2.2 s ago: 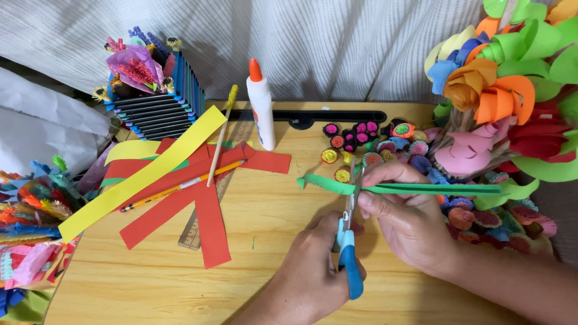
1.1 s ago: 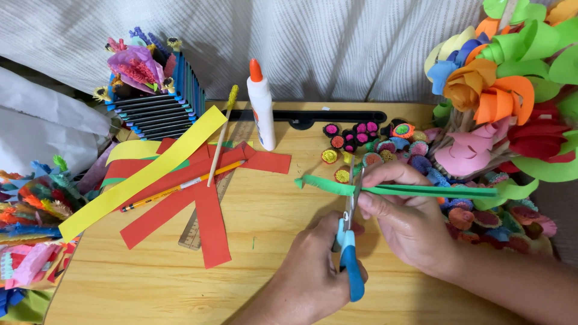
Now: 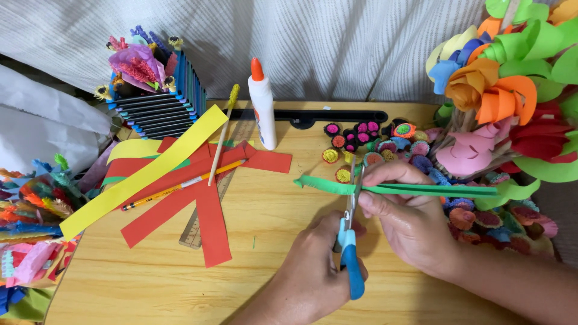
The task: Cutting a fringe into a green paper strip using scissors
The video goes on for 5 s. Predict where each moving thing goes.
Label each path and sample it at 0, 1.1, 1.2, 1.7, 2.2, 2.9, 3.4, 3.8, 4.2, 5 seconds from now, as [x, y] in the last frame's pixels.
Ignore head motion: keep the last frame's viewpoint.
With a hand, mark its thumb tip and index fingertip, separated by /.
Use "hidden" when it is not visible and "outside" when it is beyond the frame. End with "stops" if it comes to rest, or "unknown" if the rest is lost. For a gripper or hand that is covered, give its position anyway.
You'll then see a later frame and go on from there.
blue-handled scissors: [348, 226] [348, 225] [348, 225] [347, 223] [346, 222] [350, 220] [355, 209] stops
green paper strip: [394, 190] [400, 183] [398, 186] [396, 185] [394, 187] [399, 180] [407, 171] [403, 173] stops
left hand: [356, 266]/[361, 233] [360, 261]/[351, 227] [359, 261]/[353, 223] [358, 260]/[353, 222] [358, 259]/[355, 219] [359, 257]/[356, 222] [357, 248]/[358, 212] [360, 251]/[360, 215] [359, 249]/[357, 212] [361, 250]/[360, 218]
right hand: [362, 199]/[368, 185] [371, 193]/[378, 179] [370, 196]/[377, 182] [369, 194]/[375, 180] [364, 198]/[372, 182] [369, 190]/[380, 179] [376, 178]/[386, 167] [374, 184]/[384, 171] stops

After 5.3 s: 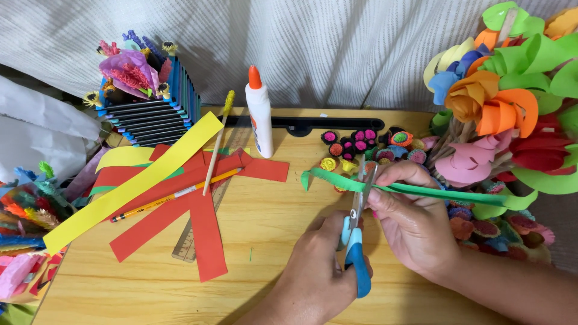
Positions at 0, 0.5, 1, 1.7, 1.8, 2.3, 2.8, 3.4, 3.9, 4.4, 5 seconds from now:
blue-handled scissors: [354, 224] [354, 224] [354, 224] [354, 223] [354, 223] [354, 222] [354, 225] [324, 226] [248, 172] [289, 182] [291, 180]
green paper strip: [399, 188] [399, 187] [399, 187] [400, 187] [400, 187] [400, 187] [401, 186] [420, 171] [404, 186] [395, 198] [395, 197]
left hand: [361, 263]/[358, 233] [359, 262]/[356, 234] [357, 260]/[353, 239] [352, 261]/[358, 236] [352, 260]/[357, 237] [353, 259]/[356, 236] [352, 264]/[353, 233] [353, 266]/[335, 261] [302, 207]/[288, 179] [323, 214]/[311, 187] [325, 211]/[313, 183]
right hand: [371, 196]/[382, 186] [373, 196]/[383, 185] [373, 195]/[384, 185] [372, 195]/[382, 184] [372, 195]/[382, 185] [371, 195]/[382, 183] [374, 196]/[384, 181] [391, 174]/[398, 166] [370, 197]/[379, 186] [358, 213]/[365, 195] [353, 213]/[352, 193]

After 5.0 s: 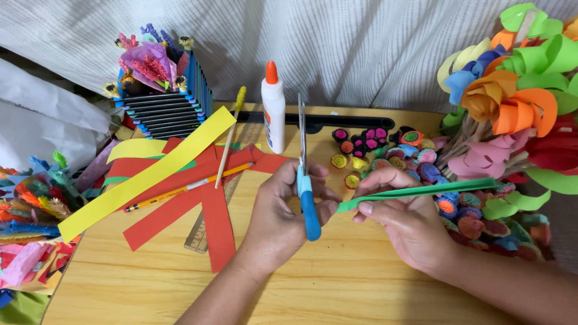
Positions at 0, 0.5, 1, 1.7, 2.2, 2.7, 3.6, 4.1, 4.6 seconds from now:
blue-handled scissors: [303, 173] [315, 178] [318, 178] [319, 178] [311, 176] [291, 167] [311, 177] [313, 178] [296, 169]
green paper strip: [406, 192] [395, 190] [400, 194] [403, 195] [410, 196] [416, 196] [413, 197] [420, 198] [432, 207]
right hand: [363, 208]/[363, 188] [360, 210]/[357, 193] [351, 217]/[354, 187] [356, 208]/[357, 187] [353, 214]/[357, 189] [366, 204]/[367, 186] [359, 221]/[355, 188] [361, 217]/[355, 191] [361, 212]/[363, 194]

